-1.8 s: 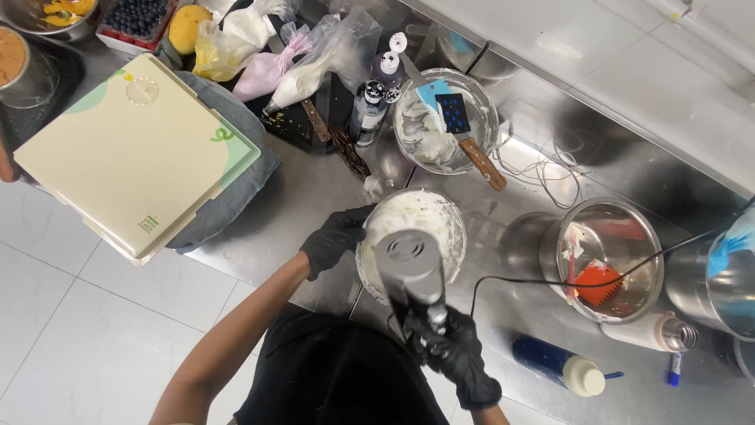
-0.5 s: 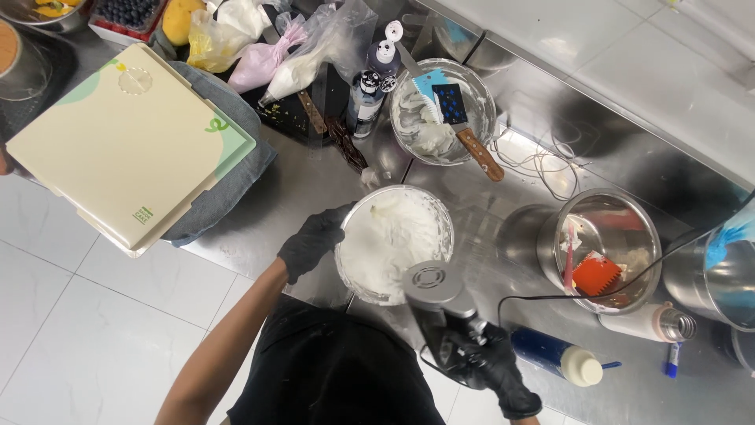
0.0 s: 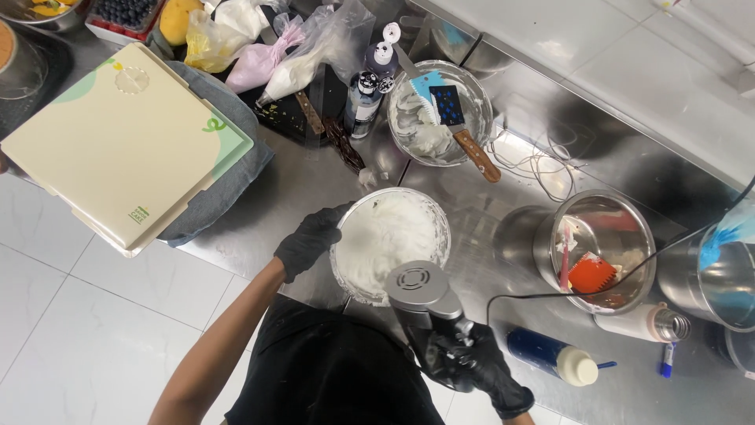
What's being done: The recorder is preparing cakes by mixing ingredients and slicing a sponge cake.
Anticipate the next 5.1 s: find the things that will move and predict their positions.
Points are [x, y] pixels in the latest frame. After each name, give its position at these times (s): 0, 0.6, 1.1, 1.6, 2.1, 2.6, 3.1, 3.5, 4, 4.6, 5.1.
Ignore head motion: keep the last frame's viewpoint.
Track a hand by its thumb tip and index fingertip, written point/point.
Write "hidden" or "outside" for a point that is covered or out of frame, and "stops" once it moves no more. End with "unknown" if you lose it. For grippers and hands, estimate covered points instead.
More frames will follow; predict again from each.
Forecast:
black and silver electric hand mixer: [432, 319] [444, 276] [455, 261] [458, 247] [445, 267] [454, 260] [449, 254] [410, 283] [445, 250] [474, 270] [483, 294]
steel bowl full of whipped cream: [390, 246] [397, 235] [402, 233] [402, 233] [402, 233] [402, 233] [401, 235] [393, 231] [406, 234] [414, 238] [410, 241]
left hand: [342, 237]/[357, 209] [359, 196]/[377, 179] [405, 313]/[414, 275] [454, 350]/[456, 357] [457, 211]/[466, 223] [413, 232]/[412, 210] [363, 270]/[362, 268] [340, 244]/[340, 236] [357, 228]/[362, 207] [373, 217]/[387, 201] [363, 222]/[370, 204]
right hand: [437, 346]/[435, 331] [451, 275]/[445, 272] [485, 246]/[471, 242] [488, 227]/[470, 223] [520, 263]/[455, 247] [461, 264]/[460, 250] [460, 248]/[459, 248] [423, 295]/[419, 279] [449, 266]/[449, 256] [471, 298]/[481, 285] [488, 317]/[494, 300]

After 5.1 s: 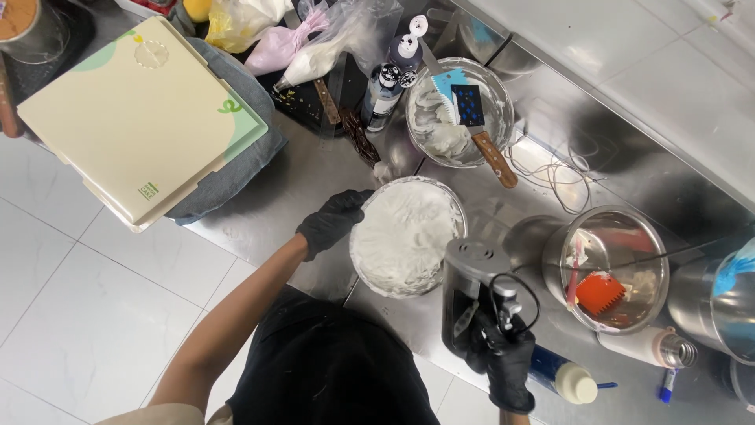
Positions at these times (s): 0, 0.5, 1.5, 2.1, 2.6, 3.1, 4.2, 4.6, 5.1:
black and silver electric hand mixer: [475, 297] [467, 316] [441, 299] [450, 283] [480, 293] [470, 314] [435, 322] [409, 287] [447, 270]
left hand: [363, 213]/[371, 196] [352, 215]/[364, 200] [362, 222]/[378, 203] [363, 223]/[380, 203] [362, 223]/[380, 203] [363, 212]/[377, 195] [359, 207]/[371, 194] [375, 211]/[388, 196] [369, 214]/[387, 195]
right hand: [478, 321]/[486, 304] [466, 342]/[478, 318] [459, 317]/[458, 307] [468, 310]/[474, 294] [488, 316]/[493, 302] [470, 344]/[476, 327] [443, 361]/[453, 341] [451, 311]/[425, 302] [448, 313]/[455, 308]

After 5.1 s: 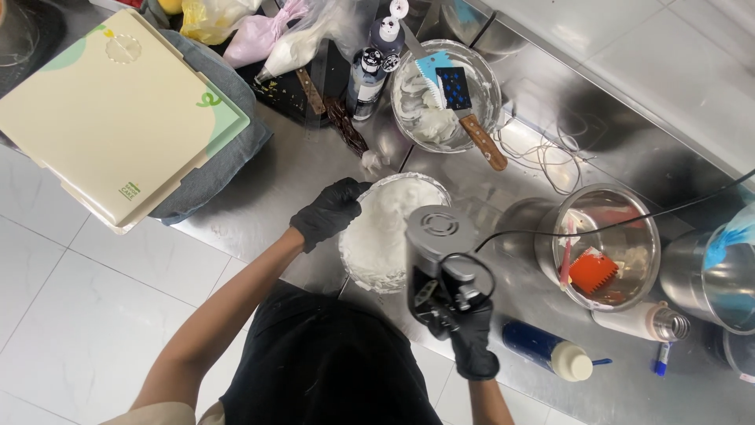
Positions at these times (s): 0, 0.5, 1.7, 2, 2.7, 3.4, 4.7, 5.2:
black and silver electric hand mixer: [440, 262] [458, 279] [462, 297] [439, 272] [450, 263] [419, 271] [412, 298] [435, 263]
steel bowl full of whipped cream: [395, 231] [387, 235] [389, 235] [397, 236] [401, 236] [409, 238] [399, 238] [400, 237]
left hand: [357, 209]/[375, 189] [345, 212]/[359, 196] [348, 212]/[363, 196] [360, 215]/[374, 196] [359, 213]/[375, 195] [373, 210]/[384, 192] [363, 208]/[377, 193] [364, 211]/[377, 192]
right hand: [442, 305]/[449, 300] [466, 302]/[470, 290] [479, 303]/[475, 298] [450, 297]/[455, 274] [445, 298]/[454, 283] [417, 316]/[426, 299] [417, 339]/[422, 315] [440, 284]/[443, 272]

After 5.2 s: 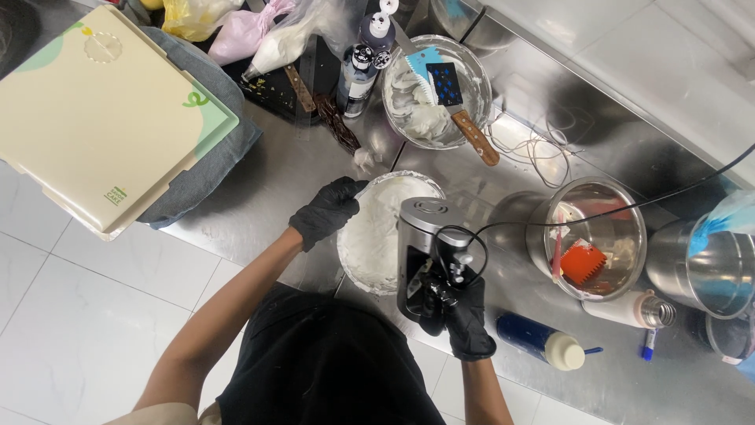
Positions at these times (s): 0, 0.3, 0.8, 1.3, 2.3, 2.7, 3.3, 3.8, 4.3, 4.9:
black and silver electric hand mixer: [429, 257] [417, 255] [435, 265] [431, 291] [401, 298] [455, 277] [463, 281] [446, 301] [405, 303] [403, 301]
left hand: [357, 206]/[370, 186] [347, 198]/[358, 181] [348, 197]/[358, 182] [348, 194]/[356, 179] [360, 191]/[369, 182] [369, 202]/[382, 188] [354, 192]/[364, 186] [344, 194]/[355, 182] [347, 198]/[357, 186] [349, 194]/[363, 183]
right hand: [434, 278]/[437, 266] [416, 271]/[412, 266] [452, 286]/[452, 273] [465, 322]/[459, 296] [447, 324]/[433, 315] [464, 302]/[469, 287] [474, 295]/[476, 286] [449, 324]/[454, 311] [416, 338]/[418, 320] [408, 340]/[413, 320]

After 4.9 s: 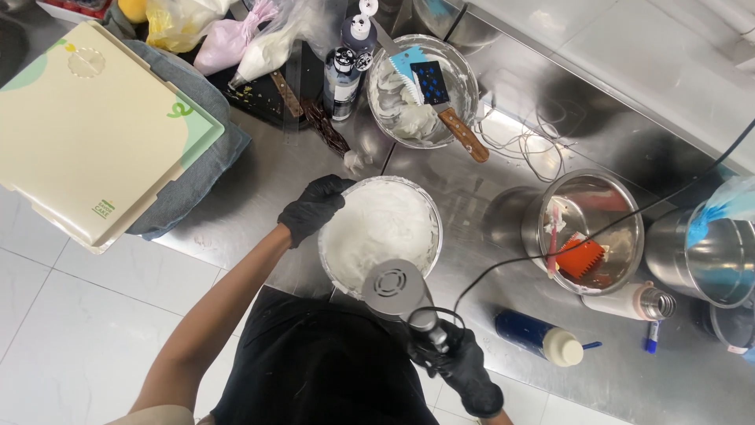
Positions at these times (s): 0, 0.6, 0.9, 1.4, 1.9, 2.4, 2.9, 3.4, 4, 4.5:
black and silver electric hand mixer: [406, 307] [404, 264] [436, 279] [455, 241] [439, 232] [468, 291] [429, 303] [404, 288] [398, 290] [408, 267]
steel bowl full of whipped cream: [380, 238] [390, 225] [392, 225] [395, 221] [398, 217] [397, 227] [393, 225] [399, 226] [396, 223] [398, 230]
left hand: [345, 204]/[358, 192] [361, 177]/[373, 173] [347, 179]/[352, 163] [390, 278]/[393, 279] [354, 243]/[360, 226] [343, 241]/[353, 219] [342, 234]/[348, 216] [346, 239]/[347, 206] [344, 238]/[351, 204] [345, 243]/[344, 206]
right hand: [413, 346]/[417, 326] [415, 287]/[417, 270] [451, 286]/[452, 279] [479, 234]/[471, 227] [451, 242]/[448, 231] [476, 307]/[479, 292] [466, 322]/[448, 313] [432, 324]/[425, 310] [438, 319]/[420, 308] [415, 310]/[424, 287]

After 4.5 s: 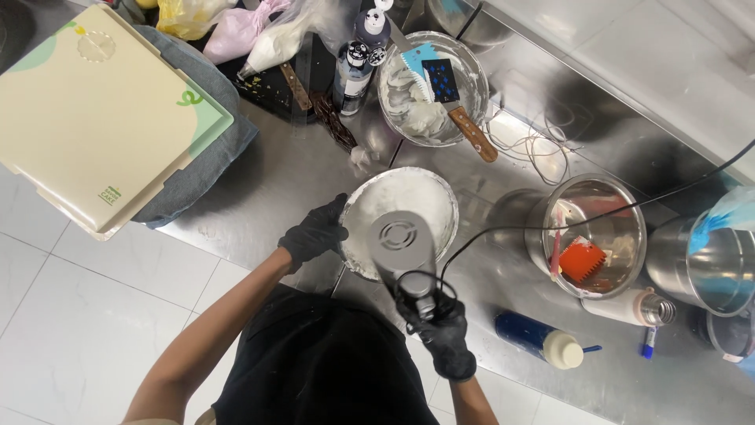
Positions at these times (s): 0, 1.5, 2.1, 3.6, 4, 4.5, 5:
black and silver electric hand mixer: [407, 262] [459, 289] [467, 290] [460, 295] [399, 302] [401, 264] [432, 282]
left hand: [345, 234]/[346, 197] [337, 239]/[343, 208] [339, 234]/[348, 207] [343, 236]/[344, 202] [345, 219]/[356, 200] [348, 224]/[354, 206] [336, 226]/[346, 199]
right hand: [412, 306]/[421, 283] [477, 308]/[475, 296] [485, 310]/[486, 291] [473, 321]/[476, 307] [437, 320]/[429, 303] [420, 293]/[415, 281] [479, 296]/[457, 286]

